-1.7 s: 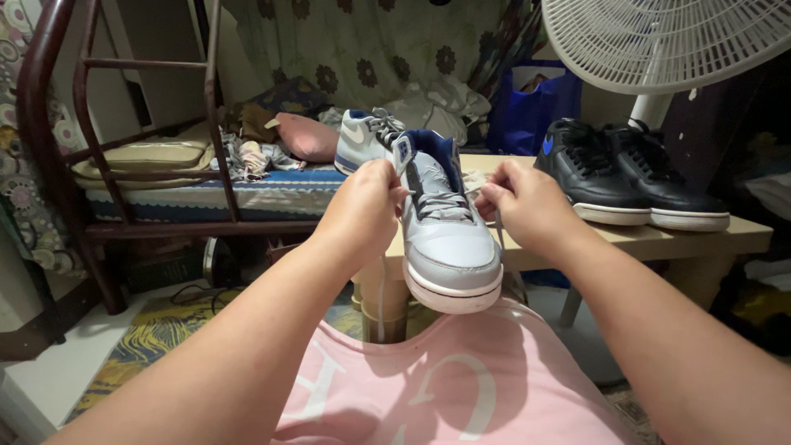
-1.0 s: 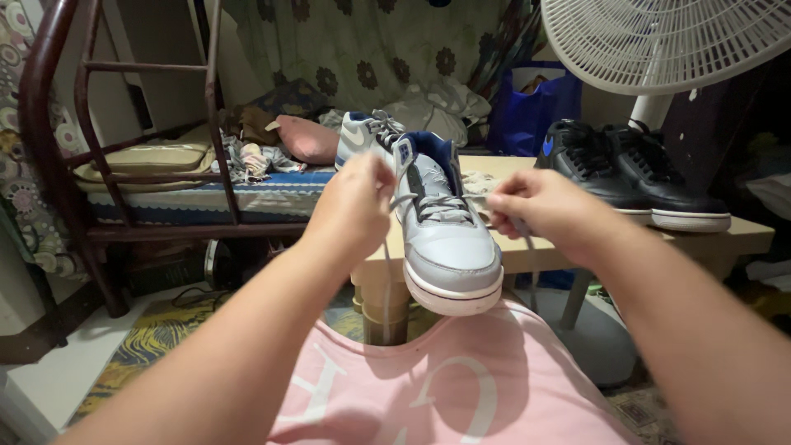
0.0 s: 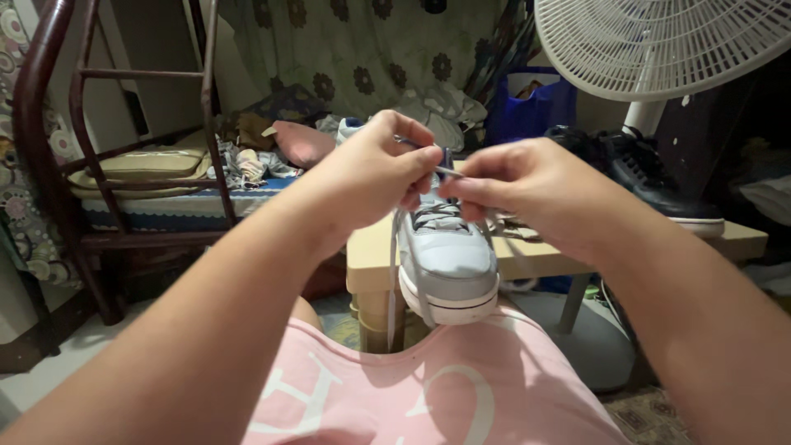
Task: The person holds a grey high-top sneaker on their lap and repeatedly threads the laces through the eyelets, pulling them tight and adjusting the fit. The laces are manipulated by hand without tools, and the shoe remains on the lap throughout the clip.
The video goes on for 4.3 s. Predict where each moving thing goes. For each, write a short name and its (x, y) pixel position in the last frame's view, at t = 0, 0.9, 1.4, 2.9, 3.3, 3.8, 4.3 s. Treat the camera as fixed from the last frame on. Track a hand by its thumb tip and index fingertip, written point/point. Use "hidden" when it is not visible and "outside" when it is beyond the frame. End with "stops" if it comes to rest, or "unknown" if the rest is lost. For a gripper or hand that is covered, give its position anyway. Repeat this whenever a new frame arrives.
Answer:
left hand: (431, 151)/(427, 146) (431, 134)/(431, 122) (439, 156)/(427, 144) (444, 156)/(435, 147) (443, 157)/(433, 143) (444, 159)/(433, 148) (443, 158)/(435, 154)
right hand: (461, 189)/(453, 202) (464, 186)/(464, 183) (468, 216)/(467, 209) (469, 189)/(474, 193) (463, 193)/(469, 190) (465, 193)/(471, 186) (457, 195)/(460, 193)

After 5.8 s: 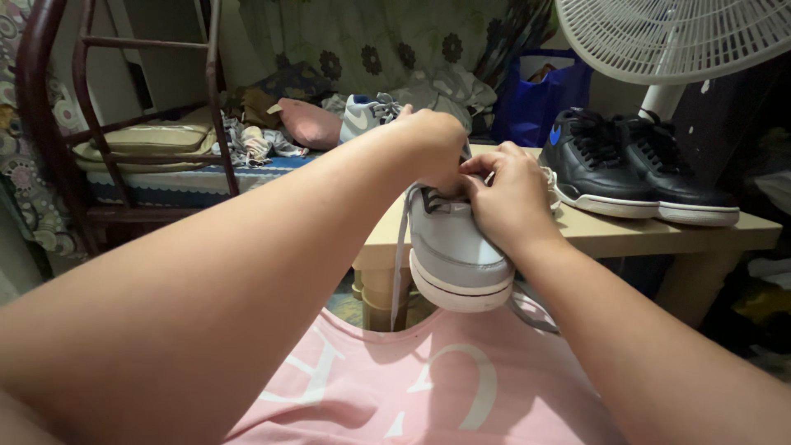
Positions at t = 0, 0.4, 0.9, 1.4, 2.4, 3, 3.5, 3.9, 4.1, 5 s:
left hand: (453, 194)/(441, 163) (443, 176)/(421, 157) (401, 119)/(398, 113) (404, 181)/(412, 178) (419, 173)/(412, 172) (279, 181)/(252, 163) (259, 154)/(252, 149) (417, 173)/(401, 176) (384, 146)/(388, 155) (381, 173)/(362, 152)
right hand: (461, 180)/(465, 169) (456, 179)/(464, 167) (445, 184)/(443, 171) (454, 175)/(450, 166) (437, 171)/(442, 141) (489, 175)/(472, 123) (509, 176)/(490, 113) (507, 177)/(489, 112) (511, 177)/(491, 112) (502, 182)/(479, 120)

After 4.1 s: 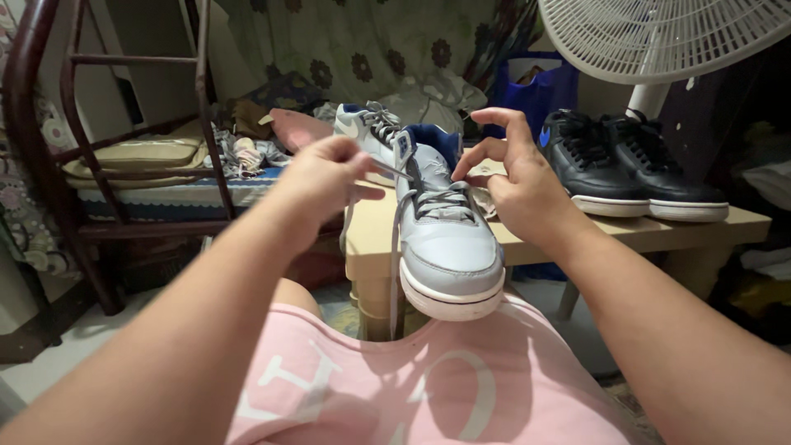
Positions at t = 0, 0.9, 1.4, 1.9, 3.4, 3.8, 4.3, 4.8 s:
grey shoelace: (435, 200) (436, 203) (439, 205) (437, 205) (396, 185) (419, 192) (443, 192) (443, 198)
left hand: (371, 156)/(375, 164) (369, 182)/(349, 162) (409, 165)/(380, 138) (401, 165)/(381, 152) (348, 169)/(353, 148) (384, 92)/(363, 100) outside unknown
right hand: (498, 183)/(475, 119) (489, 188)/(463, 127) (496, 189)/(460, 132) (493, 191)/(466, 134) (407, 200)/(410, 183) (405, 131)/(397, 161) (465, 146)/(453, 178) (487, 221)/(480, 245)

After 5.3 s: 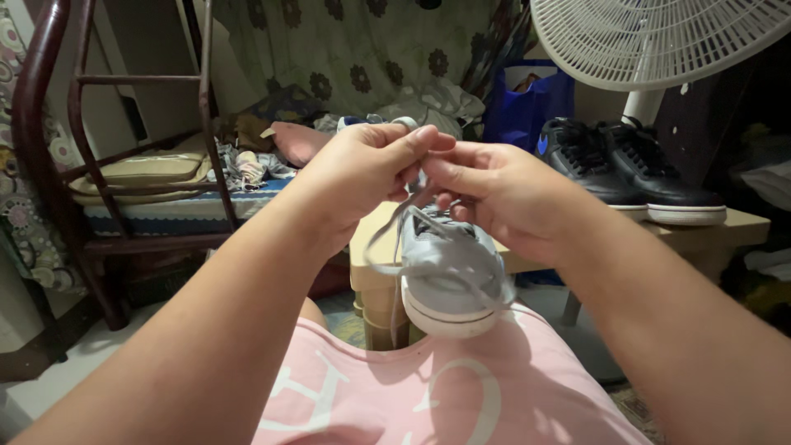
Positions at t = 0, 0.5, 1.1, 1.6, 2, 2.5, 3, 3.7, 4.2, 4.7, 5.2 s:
grey shoelace: (430, 222) (426, 229) (441, 226) (436, 220) (438, 223) (451, 224) (447, 225) (447, 225) (445, 225) (442, 220) (455, 222)
left hand: (429, 133)/(446, 152) (409, 137)/(417, 144) (424, 178)/(428, 176) (422, 174)/(426, 168) (424, 180)/(446, 170) (431, 175)/(441, 157) (427, 195)/(445, 197) (428, 194)/(438, 192) (416, 197)/(433, 201) (430, 187)/(435, 185) (444, 192)/(446, 178)
right hand: (431, 157)/(412, 165) (440, 210)/(437, 229) (435, 173)/(430, 150) (430, 150)/(431, 149) (436, 155)/(432, 152) (436, 154)/(428, 150) (435, 159)/(431, 156) (435, 160)/(431, 157) (436, 162)/(430, 160) (435, 154)/(429, 152) (438, 151)/(428, 147)

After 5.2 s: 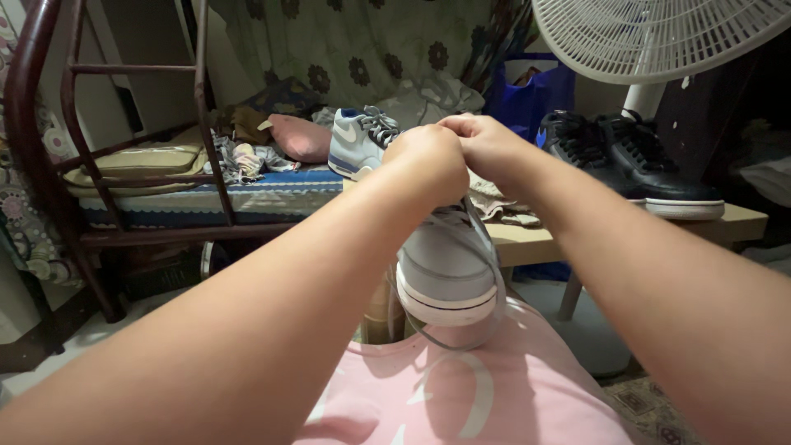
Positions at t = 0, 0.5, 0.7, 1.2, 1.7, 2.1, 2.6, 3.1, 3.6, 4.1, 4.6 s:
left hand: (441, 185)/(442, 171) (455, 177)/(457, 160) (454, 173)/(455, 158) (440, 148)/(443, 148) (440, 173)/(449, 168) (438, 187)/(446, 175) (444, 188)/(439, 140) (447, 189)/(438, 141) (442, 180)/(444, 135) (410, 177)/(423, 176) (425, 196)/(435, 193)
right hand: (434, 144)/(425, 140) (436, 141)/(428, 137) (445, 135)/(441, 119) (459, 135)/(449, 128) (473, 148)/(458, 125) (475, 154)/(458, 127) (473, 154)/(458, 127) (472, 189)/(473, 175) (466, 191)/(464, 188) (603, 178)/(594, 180) (486, 280)/(472, 304)

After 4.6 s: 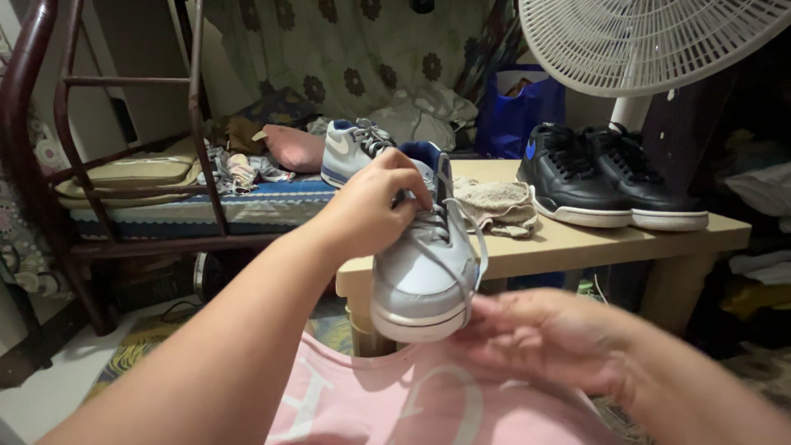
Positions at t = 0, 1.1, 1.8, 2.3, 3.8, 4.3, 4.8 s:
grey high-top sneaker: (424, 245) (429, 243) (424, 242) (423, 241) (432, 236) stops
grey shoelace: (441, 227) (425, 230) (425, 219) (425, 218) (429, 213) stops
left hand: (415, 208)/(424, 205) (409, 187)/(416, 180) (403, 178)/(413, 171) (376, 203)/(402, 176) (422, 153)/(423, 149) (434, 160)/(414, 148) (430, 147)/(419, 142)
right hand: (476, 292)/(462, 315) (373, 344)/(372, 362) (461, 208)/(465, 213) (612, 224)/(630, 227) (468, 200)/(474, 205) (462, 201)/(468, 195) (469, 197)/(469, 198)

